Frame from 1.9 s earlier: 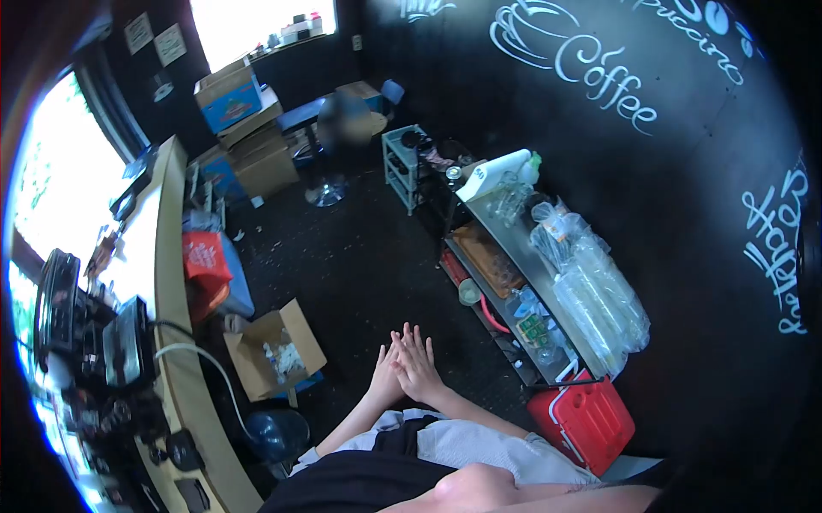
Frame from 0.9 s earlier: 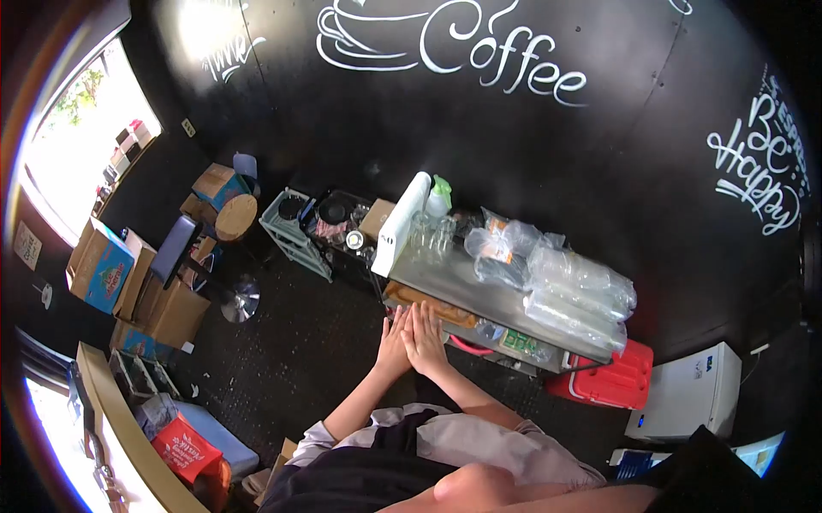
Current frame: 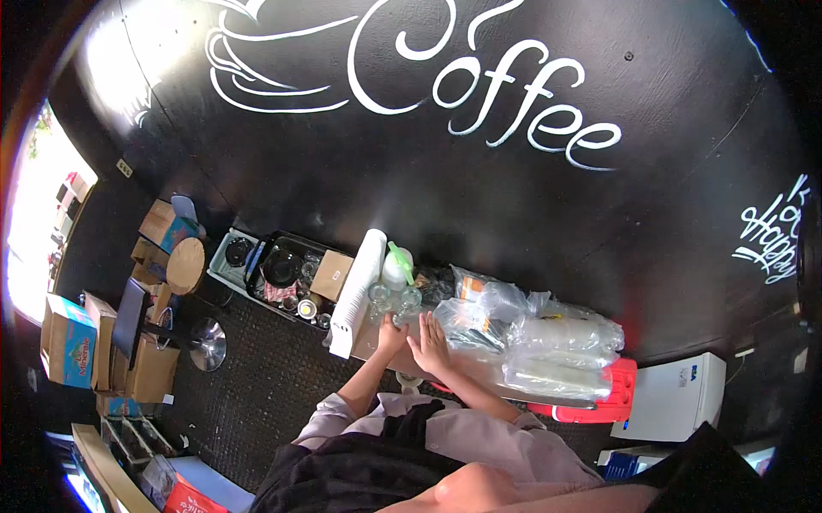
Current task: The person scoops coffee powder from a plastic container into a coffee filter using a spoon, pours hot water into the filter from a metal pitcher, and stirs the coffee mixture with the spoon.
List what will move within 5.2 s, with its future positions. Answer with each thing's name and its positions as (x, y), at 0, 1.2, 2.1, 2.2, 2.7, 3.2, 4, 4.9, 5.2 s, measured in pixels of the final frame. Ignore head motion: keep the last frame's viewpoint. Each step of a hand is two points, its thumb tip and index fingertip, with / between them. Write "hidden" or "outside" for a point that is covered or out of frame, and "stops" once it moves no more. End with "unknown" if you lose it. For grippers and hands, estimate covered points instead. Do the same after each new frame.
clear glass mug: (381, 303) (376, 387) outside outside outside outside hidden hidden hidden
left hand: (408, 324)/(396, 314) (375, 408)/(372, 406) outside outside outside unknown
right hand: (407, 337)/(422, 312) (365, 389)/(360, 379) outside outside outside unknown

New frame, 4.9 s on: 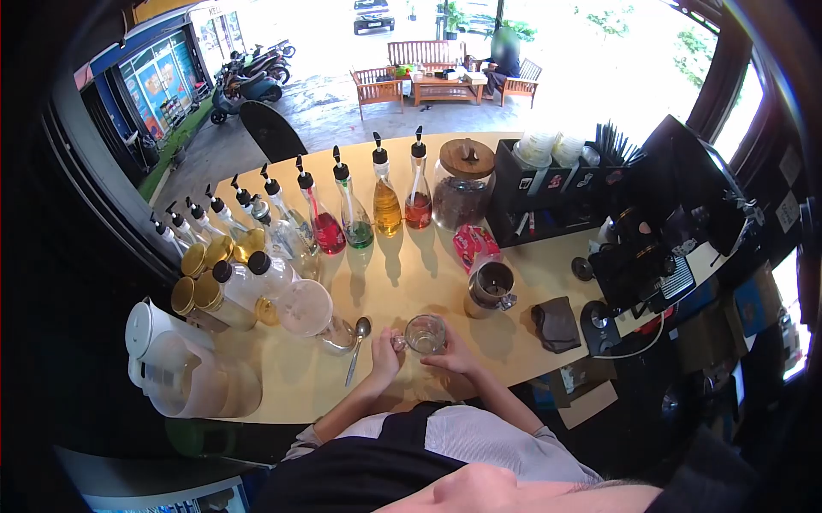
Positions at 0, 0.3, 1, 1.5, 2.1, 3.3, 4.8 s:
clear glass mug: (425, 336) (428, 338) (427, 337) (427, 337) (427, 337) (400, 344) (403, 353)
metal coffee filter: (493, 281) (493, 281) (493, 280) (486, 287) (471, 298) (426, 335) (427, 335)
small metal pitcher: (480, 304) (480, 304) (478, 299) (472, 304) (456, 313) (466, 311) (466, 311)
left hand: (382, 323)/(392, 345) (385, 323)/(395, 345) (386, 325)/(394, 349) (386, 326)/(396, 351) (384, 325)/(394, 350) (381, 326)/(397, 348) (354, 339)/(323, 323)
right hand: (422, 362)/(423, 314) (435, 358)/(434, 313) (473, 295)/(517, 262) (469, 305)/(506, 270) (453, 320)/(491, 276) (424, 362)/(441, 300) (471, 382)/(490, 329)

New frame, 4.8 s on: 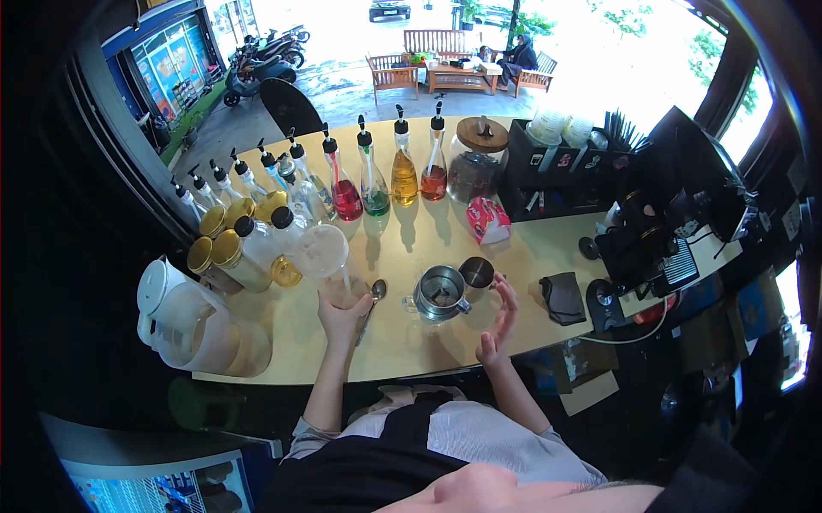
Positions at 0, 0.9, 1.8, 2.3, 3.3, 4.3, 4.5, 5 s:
clear plastic coffee powder container: (330, 267) (387, 358) (317, 342) (347, 370) (376, 370) (380, 355) (378, 350) (379, 321)
round translucent plastic lid: (321, 251) (405, 366) (386, 357) hidden hidden hidden hidden hidden
white plastic spoon: hidden hidden (329, 344) (350, 373) hidden (407, 353) (410, 343) (450, 273)
left hand: (369, 297)/(339, 280) (402, 373)/(375, 330) (339, 357)/(300, 332) (347, 366)/(316, 339) (372, 375)/(345, 341) (378, 370)/(343, 332) (377, 362)/(343, 325) (384, 338)/(349, 301)
right hand: (484, 331)/(502, 282) (406, 393)/(397, 332) (389, 378)/(375, 335) (389, 376)/(378, 362) (388, 390)/(388, 384) (447, 324)/(437, 330) (456, 305)/(444, 312) (503, 241)/(488, 246)

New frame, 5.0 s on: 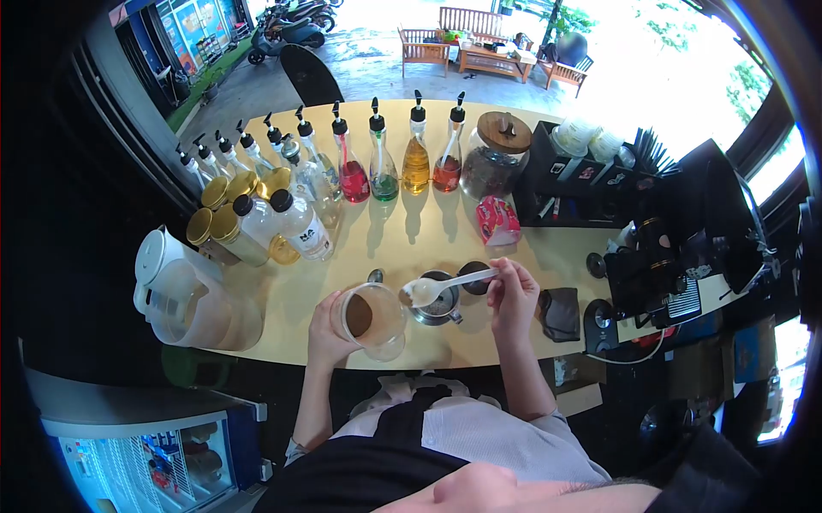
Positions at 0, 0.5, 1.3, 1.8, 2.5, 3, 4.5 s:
clear plastic coffee powder container: (369, 318) (361, 292) (362, 288) (366, 286) (381, 310) (382, 312) (391, 313)
white plastic spoon: (446, 283) (467, 279) (462, 281) (461, 273) (432, 288) hidden (438, 300)
left hand: (373, 334)/(341, 293) (380, 313)/(348, 275) (384, 310)/(350, 272) (384, 308)/(354, 268) (378, 301)/(347, 269) (375, 310)/(346, 278) (390, 338)/(355, 298)
right hand: (506, 260)/(490, 262) (518, 255)/(506, 261) (509, 249)/(499, 257) (511, 245)/(500, 251) (480, 289)/(472, 273) (413, 336)/(402, 321) (487, 283)/(477, 284)

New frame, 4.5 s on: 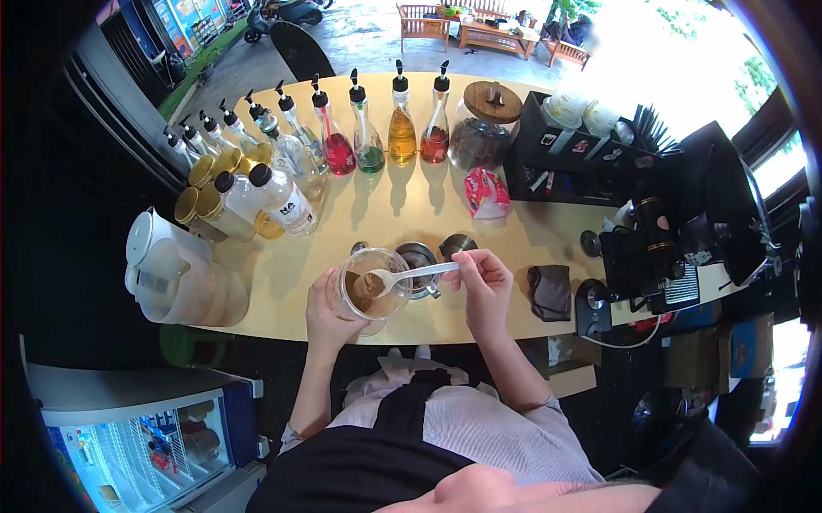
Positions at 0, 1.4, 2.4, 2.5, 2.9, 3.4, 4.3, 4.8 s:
clear plastic coffee powder container: (369, 286) (362, 271) (357, 268) (357, 268) (358, 266) (359, 267) (339, 267) (336, 268)
white plastic spoon: (411, 273) (403, 252) (402, 249) (403, 249) (409, 248) (408, 244) (443, 259) (445, 257)
right hand: (463, 256)/(453, 256) (459, 235)/(450, 239) (455, 230)/(447, 236) (456, 231)/(449, 236) (462, 228)/(456, 235) (459, 220)/(452, 225) (497, 247)/(486, 249) (497, 242)/(487, 244)

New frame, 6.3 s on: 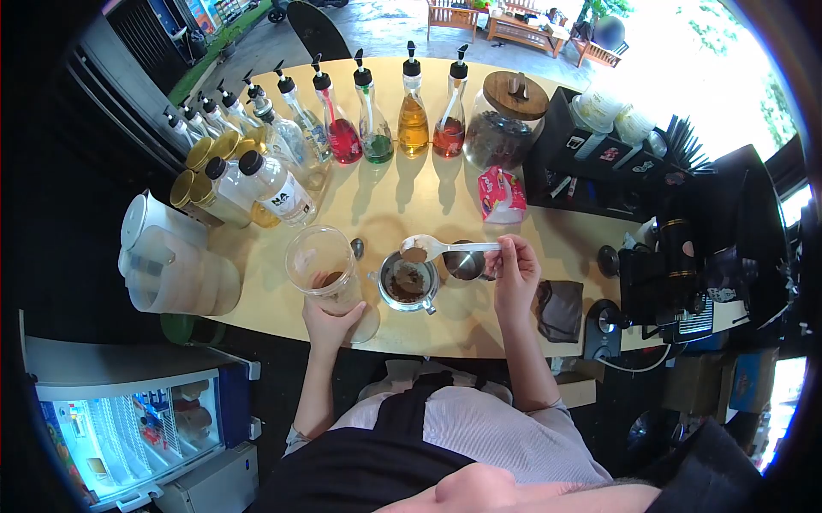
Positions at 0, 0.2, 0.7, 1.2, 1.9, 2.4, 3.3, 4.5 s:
clear plastic coffee powder container: (325, 271) (322, 271) (321, 272) (320, 274) (319, 273) (322, 267) (261, 285) (280, 290)
round translucent plastic lid: (365, 326) (365, 326) (365, 326) (365, 326) (365, 326) (365, 326) (352, 329) (251, 284)
white plastic spoon: (448, 248) (448, 248) (452, 252) (450, 264) (444, 257) (453, 256) (271, 300) hidden
right hand: (509, 241)/(499, 239) (509, 243)/(500, 239) (512, 246)/(501, 244) (514, 260)/(503, 257) (502, 254)/(493, 252) (522, 266)/(513, 263) (327, 345)/(332, 313) (227, 321)/(210, 288)

